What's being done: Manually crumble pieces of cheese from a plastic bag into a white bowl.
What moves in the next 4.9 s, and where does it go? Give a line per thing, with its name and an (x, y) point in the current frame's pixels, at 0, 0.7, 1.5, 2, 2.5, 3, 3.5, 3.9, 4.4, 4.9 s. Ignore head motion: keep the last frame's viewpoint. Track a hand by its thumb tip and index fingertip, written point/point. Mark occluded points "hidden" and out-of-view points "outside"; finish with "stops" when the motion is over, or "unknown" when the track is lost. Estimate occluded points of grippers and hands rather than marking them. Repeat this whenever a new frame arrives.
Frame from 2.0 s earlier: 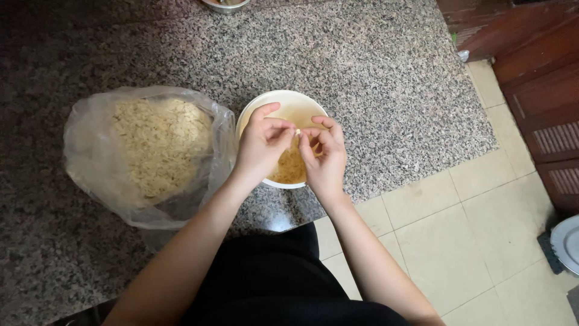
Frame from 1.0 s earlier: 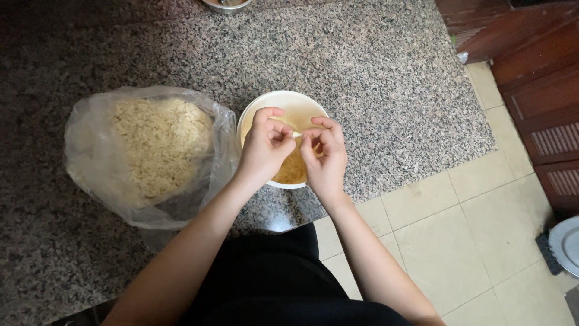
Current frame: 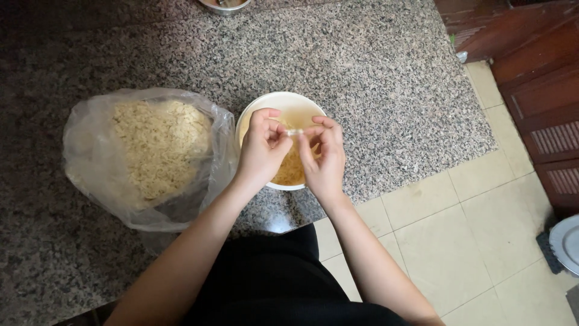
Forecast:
clump of stringy white cheese: hidden hidden hidden hidden hidden hidden (157, 145) (217, 131) (287, 126) (281, 127)
left hand: (285, 139)/(277, 116) (284, 138)/(278, 117) (298, 134)/(287, 129) (278, 140)/(283, 120) (153, 153)/(154, 150) (187, 157)/(182, 147) (152, 148)/(143, 145) (206, 129)/(216, 110) (290, 134)/(289, 110) (286, 133)/(281, 111)
right hand: (300, 136)/(304, 133) (300, 137)/(302, 130) (313, 133)/(302, 144) (313, 137)/(303, 132) (300, 138)/(299, 140) (300, 141)/(297, 143) (300, 140)/(297, 142) (299, 141)/(298, 140) (298, 140)/(300, 139) (323, 137)/(321, 138)

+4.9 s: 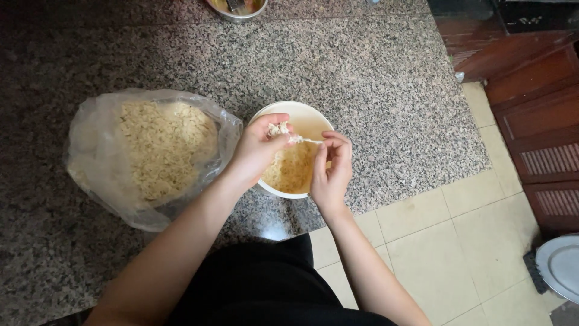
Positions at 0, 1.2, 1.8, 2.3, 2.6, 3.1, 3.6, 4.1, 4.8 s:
clump of stringy white cheese: (283, 132) (286, 135) (291, 140) (302, 140) (299, 140) (302, 142) (299, 139) (288, 139) (296, 140)
left hand: (288, 139)/(284, 117) (286, 137)/(290, 120) (292, 143)/(295, 127) (304, 141)/(301, 143) (301, 143)/(300, 143) (300, 144)/(298, 143) (300, 138)/(298, 141) (289, 145)/(298, 128) (297, 144)/(303, 133)
right hand: (325, 144)/(322, 145) (308, 149)/(310, 147) (307, 148)/(308, 149) (310, 145)/(309, 146) (304, 149)/(305, 147) (311, 146)/(310, 148) (309, 145)/(313, 138) (303, 144)/(308, 134) (313, 142)/(312, 145)

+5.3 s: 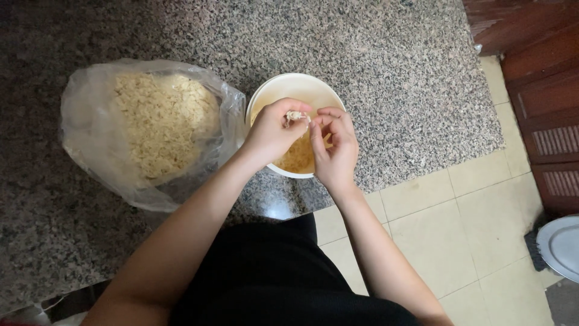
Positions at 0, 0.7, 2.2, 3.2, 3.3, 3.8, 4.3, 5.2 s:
clump of stringy white cheese: (297, 116) (297, 117) (306, 120) (310, 122) (307, 120) (303, 123) (307, 121) (303, 118)
left hand: (305, 121)/(310, 108) (300, 121)/(304, 104) (304, 124)/(306, 108) (309, 125)/(309, 123) (307, 122)/(306, 119) (296, 123)/(311, 113) (299, 123)/(306, 112) (299, 117)/(305, 112)

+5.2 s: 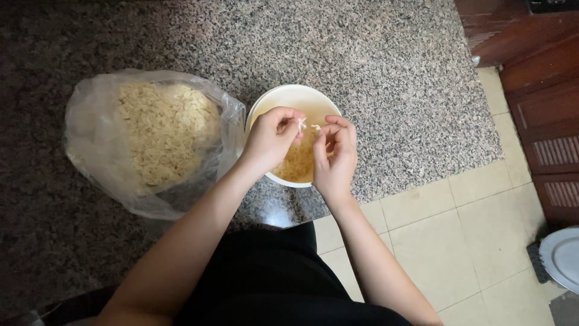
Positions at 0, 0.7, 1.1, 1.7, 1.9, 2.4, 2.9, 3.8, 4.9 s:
left hand: (297, 123)/(304, 118) (299, 124)/(303, 119) (310, 131)/(306, 128) (306, 132)/(304, 128) (305, 130)/(304, 127) (306, 132)/(304, 128) (305, 132)/(303, 128) (298, 122)/(299, 119) (302, 131)/(305, 116)

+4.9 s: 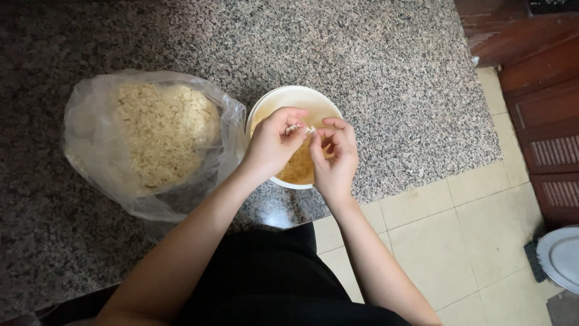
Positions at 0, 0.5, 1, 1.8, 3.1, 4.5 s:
left hand: (302, 132)/(305, 117) (294, 132)/(306, 112) (296, 135)/(300, 109) (293, 140)/(302, 103) (307, 133)/(303, 130) (299, 128)/(297, 125)
right hand: (314, 134)/(314, 134) (305, 134)/(310, 132) (313, 134)/(313, 135) (300, 138)/(306, 134) (312, 135)/(313, 134) (323, 132)/(320, 133)

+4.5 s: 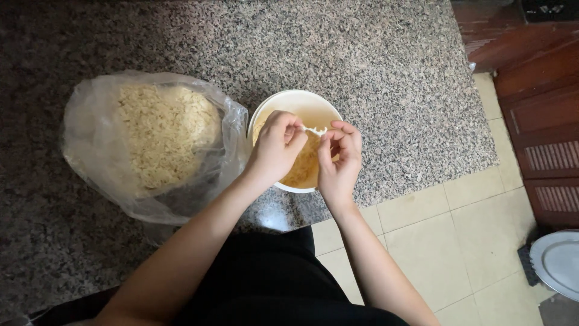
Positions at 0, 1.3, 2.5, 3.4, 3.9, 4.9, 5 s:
small clump of white cheese: hidden hidden (203, 121) (311, 130) stops
left hand: (300, 132)/(298, 129) (238, 119)/(245, 105) (203, 109)/(199, 105) (309, 135)/(313, 121) (307, 135)/(312, 121) (308, 132)/(311, 114) (309, 132)/(311, 114)
right hand: (324, 136)/(322, 137) (326, 137)/(317, 132) (314, 136)/(314, 145) (323, 135)/(322, 136) (317, 136)/(319, 134) (335, 134)/(333, 134) (331, 133)/(333, 126)

